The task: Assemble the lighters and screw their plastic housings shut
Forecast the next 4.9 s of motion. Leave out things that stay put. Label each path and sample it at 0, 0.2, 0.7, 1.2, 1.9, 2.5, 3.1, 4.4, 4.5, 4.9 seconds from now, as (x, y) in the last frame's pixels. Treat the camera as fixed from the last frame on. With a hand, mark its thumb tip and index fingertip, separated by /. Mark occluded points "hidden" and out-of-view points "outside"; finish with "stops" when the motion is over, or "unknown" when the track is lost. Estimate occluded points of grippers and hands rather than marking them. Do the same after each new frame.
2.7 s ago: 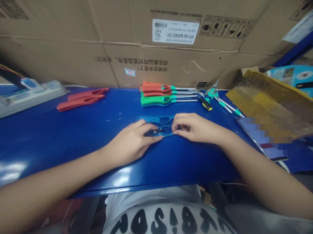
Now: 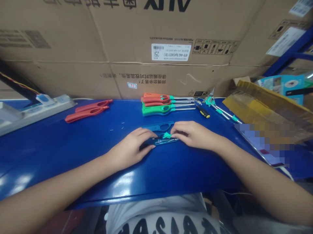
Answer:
blue lighter body with metal tube: (165, 140) (165, 141) (162, 143) (161, 143) (160, 145) (161, 147) (159, 147) (160, 143) stops
green plastic trigger: (167, 136) (165, 138) (162, 141) (161, 141) (160, 144) (160, 146) (160, 146) (158, 143) stops
left hand: (154, 145)/(158, 139) (154, 146)/(158, 139) (153, 147)/(158, 140) (153, 147)/(158, 140) (156, 150)/(162, 132) (159, 146)/(163, 139) (158, 145)/(163, 139) (158, 145)/(161, 138) (157, 145)/(161, 136) (153, 148)/(157, 134)
right hand: (172, 136)/(173, 137) (172, 137)/(171, 139) (168, 141)/(170, 143) (169, 141)/(168, 143) (166, 146)/(166, 146) (165, 148)/(169, 148) (165, 149)/(164, 147) (168, 146)/(166, 148) (168, 148)/(166, 150) (194, 106)/(189, 105)

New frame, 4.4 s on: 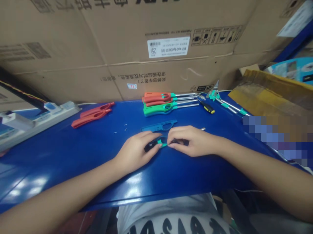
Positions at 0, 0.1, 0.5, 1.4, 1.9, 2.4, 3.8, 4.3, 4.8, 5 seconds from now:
blue lighter body with metal tube: (163, 142) (164, 143) (165, 142) (166, 141) (166, 139) (167, 137) (164, 139) (162, 140) (165, 143) (165, 143)
green plastic trigger: (161, 142) (161, 143) (161, 143) (164, 141) (163, 138) (165, 136) (163, 138) (165, 140) stops
clear lighter fuel tank: (151, 145) (151, 145) (151, 144) (152, 143) (152, 141) (152, 138) stops
left hand: (161, 145)/(164, 137) (161, 144)/(164, 135) (156, 147)/(160, 133) (144, 151)/(156, 138) (147, 145)/(155, 135) (150, 142)/(156, 134) (156, 140)/(160, 139) stops
right hand: (172, 146)/(170, 147) (172, 147)/(169, 149) (197, 102)/(192, 101) (213, 98)/(208, 95) (214, 101)/(203, 98) (210, 103)/(207, 103) (166, 140)/(165, 137) (166, 143)/(164, 141) (167, 136)/(169, 136) (167, 137)/(167, 137)

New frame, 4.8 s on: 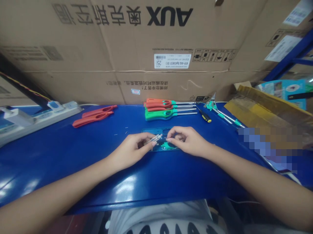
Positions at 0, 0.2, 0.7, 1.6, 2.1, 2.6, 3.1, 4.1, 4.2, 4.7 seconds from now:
left hand: (158, 143)/(159, 143) (158, 143)/(159, 143) (159, 146)/(161, 146) (159, 147)/(163, 146) (161, 148)/(163, 149) (161, 146)/(164, 147) (162, 148)/(165, 149) (162, 146)/(164, 149) (161, 147)/(164, 149) (162, 147)/(164, 146)
right hand: (167, 141)/(169, 141) (167, 143)/(166, 143) (168, 141)/(162, 141) (168, 140)/(166, 145) (167, 142)/(169, 146) (167, 142)/(170, 147) (167, 143)/(169, 147) (166, 141)/(169, 143) (166, 142)/(169, 144) (166, 139)/(168, 141)

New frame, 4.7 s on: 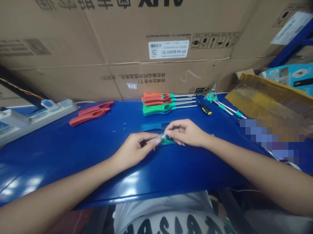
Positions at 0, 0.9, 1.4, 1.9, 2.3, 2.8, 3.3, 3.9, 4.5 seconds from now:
left hand: (160, 141)/(163, 141) (160, 140)/(162, 142) (159, 138)/(161, 139) (154, 144)/(152, 143) stops
right hand: (164, 134)/(166, 135) (164, 136)/(167, 137) (164, 134)/(167, 137) (166, 130)/(164, 131) (167, 130)/(163, 132) (168, 149)/(156, 142) (172, 158)/(158, 144) (171, 144)/(171, 142) (170, 141)/(169, 141)

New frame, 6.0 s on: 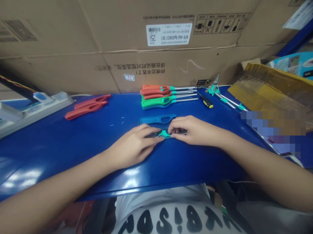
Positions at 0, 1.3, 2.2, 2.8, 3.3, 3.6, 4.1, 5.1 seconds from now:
blue lighter body with metal tube: (164, 135) (164, 136) (163, 136) (162, 132) (163, 127) (166, 126) (163, 136) (161, 124)
blue housing cover: (157, 120) (160, 130) (160, 134) (158, 131) (159, 127) (160, 126) (159, 135) (156, 125)
green plastic trigger: (165, 134) (165, 136) (165, 133) (167, 130) (168, 128) (169, 126) hidden hidden
left hand: (154, 144)/(166, 140) (152, 138)/(155, 127) (152, 142)/(154, 135) (152, 137)/(154, 132) (151, 134)/(152, 128) (152, 135)/(157, 121) (156, 144)/(157, 136) (150, 132)/(150, 127)
right hand: (174, 135)/(170, 137) (168, 133)/(165, 124) (167, 139)/(166, 131) (169, 134)/(168, 131) (172, 130)/(172, 125) (173, 123)/(173, 124) (166, 138)/(161, 134) (187, 119)/(184, 109)

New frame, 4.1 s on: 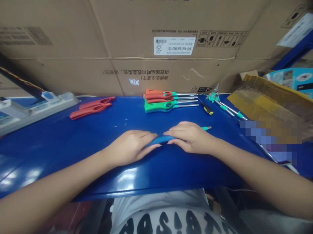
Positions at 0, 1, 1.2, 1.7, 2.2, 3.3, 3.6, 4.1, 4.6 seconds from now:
blue lighter body with metal tube: (165, 139) (163, 128) (162, 125) (161, 131) (161, 134) (176, 136) (164, 141) (176, 138) (178, 137)
blue housing cover: (160, 138) (158, 128) (157, 126) (156, 131) (157, 134) (169, 136) (161, 141) (171, 138) (172, 138)
green plastic trigger: hidden hidden hidden (162, 132) hidden (177, 136) (178, 137) (179, 137) (180, 137)
black and yellow screwdriver: (206, 108) (206, 108) (206, 108) (206, 108) (206, 108) (198, 91) (146, 118) (157, 106) (181, 114)
small silver screw: (126, 120) (126, 120) (126, 120) (126, 120) (126, 120) (126, 120) (125, 120) (133, 108) (155, 127)
left hand: (158, 146)/(159, 139) (152, 135)/(153, 130) (151, 133)/(152, 129) (157, 138)/(154, 144) (157, 141)/(156, 138) (157, 145)/(160, 135) (158, 149)/(160, 137) (159, 146)/(164, 135) (160, 140)/(160, 128)
right hand: (168, 142)/(163, 138) (188, 123)/(186, 114) (190, 120)/(189, 119) (178, 130)/(174, 128) (176, 132)/(174, 132) (199, 95)/(194, 91) (151, 117)/(144, 118) (167, 102)/(165, 103) (186, 109)/(185, 113)

